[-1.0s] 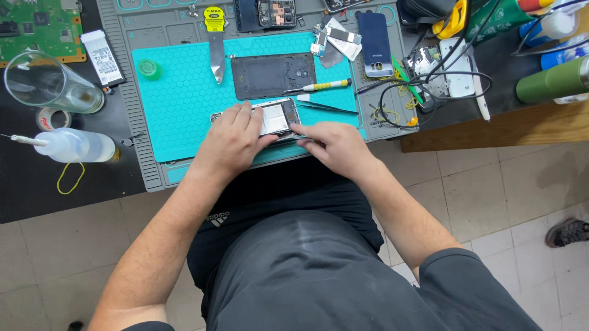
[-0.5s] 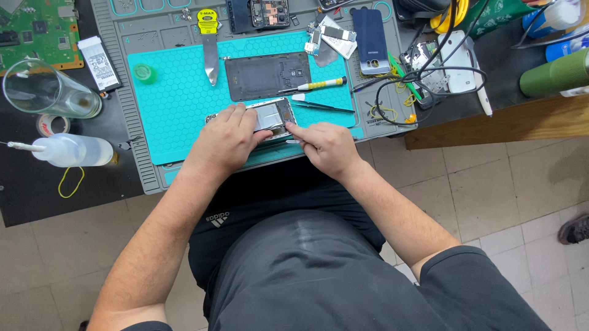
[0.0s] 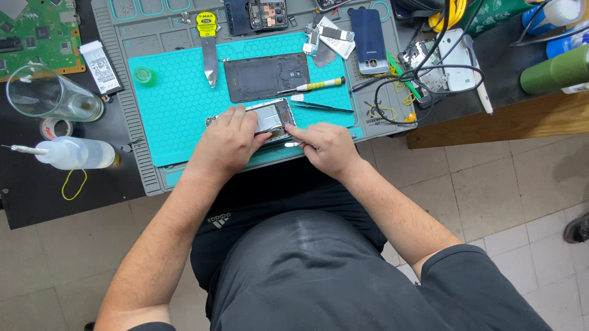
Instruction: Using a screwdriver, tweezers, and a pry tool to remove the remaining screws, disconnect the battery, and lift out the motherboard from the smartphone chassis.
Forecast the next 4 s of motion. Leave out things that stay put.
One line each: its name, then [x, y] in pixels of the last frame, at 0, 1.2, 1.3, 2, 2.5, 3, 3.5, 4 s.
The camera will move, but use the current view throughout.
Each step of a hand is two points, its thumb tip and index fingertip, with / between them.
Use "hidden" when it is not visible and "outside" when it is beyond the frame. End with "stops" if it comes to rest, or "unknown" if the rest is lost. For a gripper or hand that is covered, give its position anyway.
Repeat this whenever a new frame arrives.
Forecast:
flat rectangular phone battery: [263, 120] [217, 88] [213, 85] [189, 88] [184, 78] [192, 85] stops
left hand: [269, 135]/[252, 114] [198, 82]/[215, 93] [196, 82]/[210, 92] [171, 86]/[180, 88] [198, 86]/[162, 56] [194, 98]/[169, 71] [205, 119]/[203, 146] [221, 124]/[218, 117]

